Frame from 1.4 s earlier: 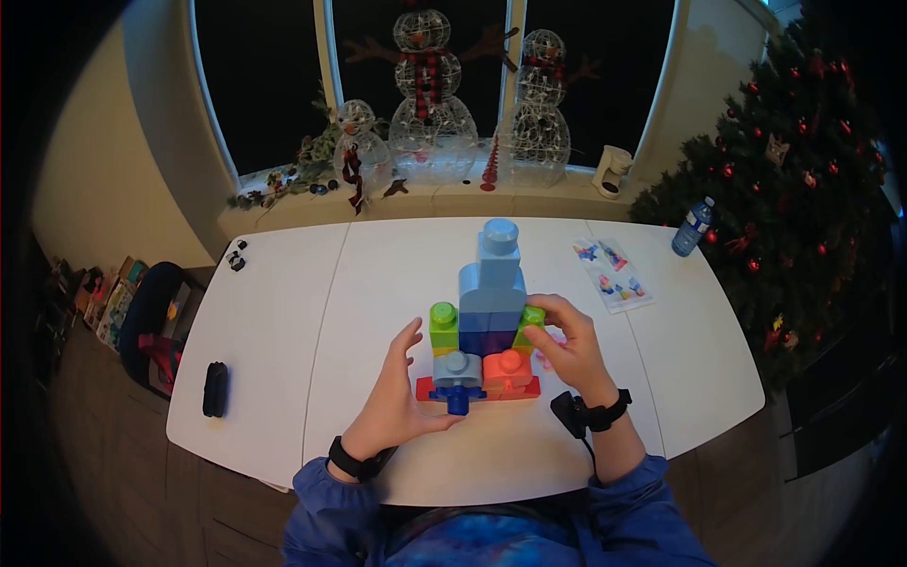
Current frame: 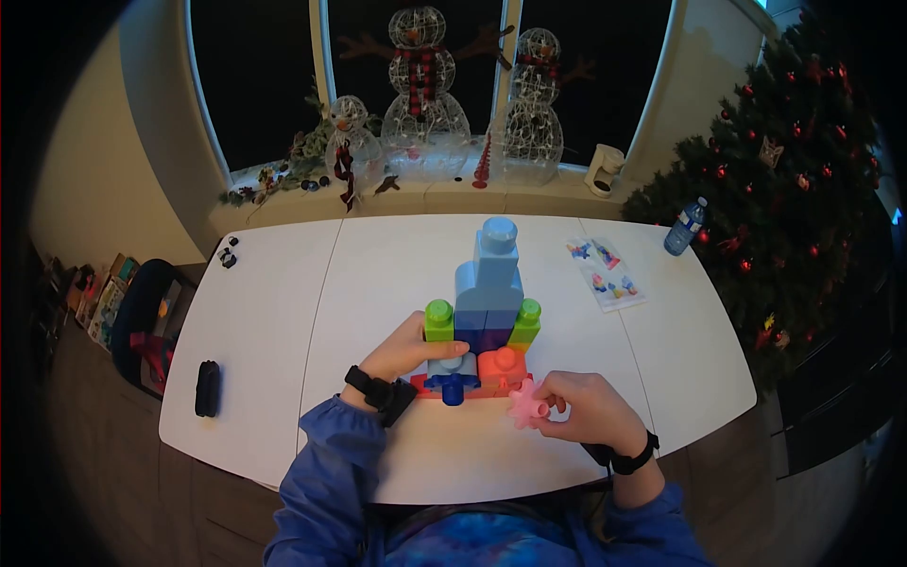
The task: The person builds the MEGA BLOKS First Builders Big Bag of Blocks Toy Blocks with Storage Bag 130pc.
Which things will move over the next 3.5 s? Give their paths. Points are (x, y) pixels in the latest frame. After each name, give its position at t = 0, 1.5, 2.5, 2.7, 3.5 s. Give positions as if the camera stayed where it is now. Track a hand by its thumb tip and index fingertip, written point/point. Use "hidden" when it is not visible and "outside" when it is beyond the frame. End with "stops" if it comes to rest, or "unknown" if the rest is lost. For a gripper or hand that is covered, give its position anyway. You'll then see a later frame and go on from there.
pink gear-shaped block: (529, 404) (505, 375) (502, 347) stops
multicolored toy block tower: (483, 326) (482, 320) (480, 293) stops
left hand: (466, 347)/(469, 331) (456, 399)/(426, 307) (292, 394)/(219, 327) (141, 436)/(110, 409) (117, 454)/(94, 444)
right hand: (540, 417)/(547, 403) (504, 392)/(527, 301) (669, 373)/(704, 289) (771, 383)/(801, 344) (786, 386)/(807, 355)

